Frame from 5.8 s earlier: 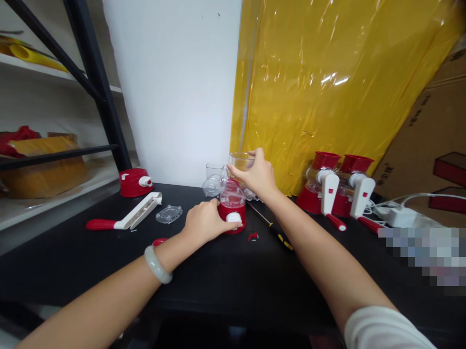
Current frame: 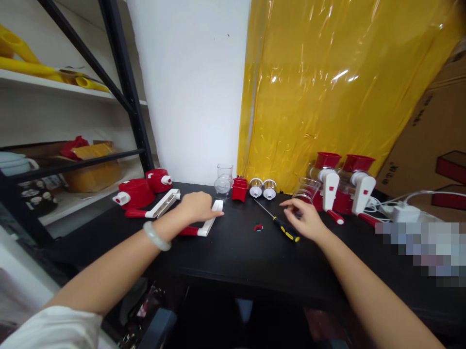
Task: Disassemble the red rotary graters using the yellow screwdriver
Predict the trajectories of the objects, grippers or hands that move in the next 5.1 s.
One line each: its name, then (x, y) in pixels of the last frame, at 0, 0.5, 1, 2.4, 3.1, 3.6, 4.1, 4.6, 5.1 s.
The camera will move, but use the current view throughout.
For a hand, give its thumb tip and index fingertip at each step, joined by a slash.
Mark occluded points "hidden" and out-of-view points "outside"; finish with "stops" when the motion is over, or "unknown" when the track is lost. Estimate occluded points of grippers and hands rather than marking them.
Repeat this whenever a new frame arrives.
white crank handle with red grip: (208, 225) (214, 210) (218, 200) (218, 202) (216, 204) (216, 206) (217, 210) (217, 212) (215, 214)
yellow and black screwdriver: (277, 221) (275, 218) (276, 210) (273, 215) (271, 211) (271, 208) stops
left hand: (221, 210)/(207, 208) (223, 204)/(221, 199) (225, 197)/(224, 193) (227, 197)/(224, 193) (225, 198)/(223, 194) (226, 200)/(226, 194) (230, 201)/(227, 198) stops
right hand: (286, 211)/(282, 205) (285, 231)/(282, 223) (290, 223)/(284, 215) (290, 229)/(282, 219) (284, 222)/(277, 212) (283, 217)/(279, 205) (292, 198)/(290, 211) (293, 202)/(292, 212) (293, 204)/(293, 212)

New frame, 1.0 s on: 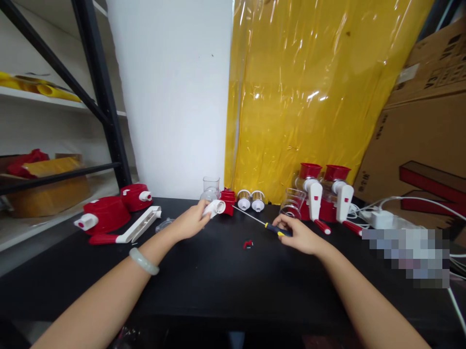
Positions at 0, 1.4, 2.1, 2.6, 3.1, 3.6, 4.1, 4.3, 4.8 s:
white crank handle with red grip: (204, 217) (204, 219) (202, 222) (202, 224) (204, 229) (203, 232) (201, 234) (201, 236) (200, 240)
left hand: (211, 214)/(211, 210) (214, 214)/(211, 209) (212, 215)/(209, 210) (213, 217)/(213, 210) (217, 218)/(214, 214) (217, 219)/(214, 217) (217, 221)/(213, 218) (217, 223)/(213, 219) (216, 226)/(212, 223)
right hand: (281, 238)/(275, 229) (282, 245)/(273, 235) (275, 237)/(267, 227) (274, 232)/(269, 219) (281, 211)/(280, 225) (282, 216)/(282, 226) (282, 218)/(283, 226) stops

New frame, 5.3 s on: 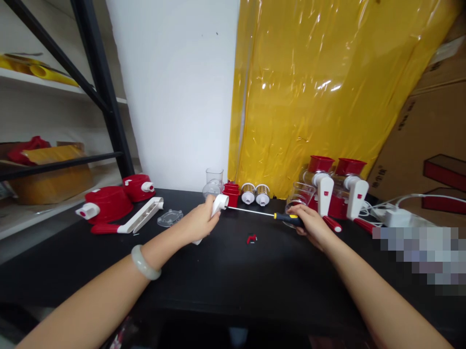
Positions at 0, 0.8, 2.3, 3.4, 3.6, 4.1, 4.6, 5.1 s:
white crank handle with red grip: (207, 222) (206, 225) (205, 235) (206, 231) (204, 233) (206, 232) (208, 224) (207, 228)
right hand: (290, 208)/(289, 214) (290, 213)/(292, 224) (290, 213)/(292, 219) (295, 209)/(295, 219) (294, 209)/(295, 218) (293, 208)/(295, 217) (292, 209)/(295, 223) (291, 209)/(296, 222)

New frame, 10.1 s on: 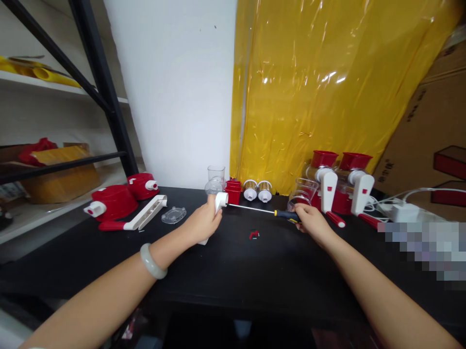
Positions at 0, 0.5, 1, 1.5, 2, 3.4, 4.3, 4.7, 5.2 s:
right hand: (293, 208)/(293, 215) (294, 206)/(295, 215) (293, 205)/(296, 211) (293, 205)/(298, 218) (293, 206)/(296, 216) (295, 208)/(297, 220) (298, 200)/(296, 216) (297, 207)/(300, 223) (299, 204)/(304, 220)

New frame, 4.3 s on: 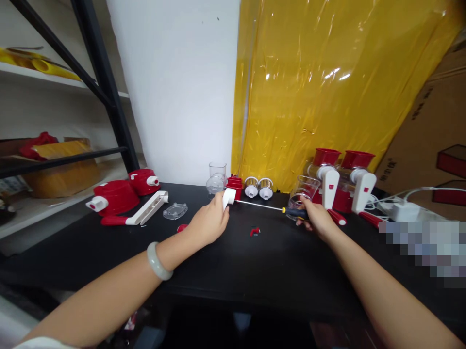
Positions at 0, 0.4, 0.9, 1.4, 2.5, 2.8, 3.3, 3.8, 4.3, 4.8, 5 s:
white crank handle with red grip: (216, 219) (215, 218) (215, 218) (215, 222) (215, 229) (214, 229) stops
left hand: (228, 208)/(226, 199) (227, 207)/(225, 196) (227, 208)/(224, 202) (226, 210)/(224, 205) (228, 212)/(225, 210) (227, 211)/(223, 209) stops
right hand: (300, 197)/(298, 213) (299, 204)/(301, 220) (301, 201)/(306, 217) (298, 201)/(299, 214) (301, 196)/(302, 210) (299, 200)/(300, 210) (294, 201)/(297, 209) (293, 199)/(296, 206) (294, 199)/(297, 202) (301, 196)/(299, 209) (299, 202)/(298, 210)

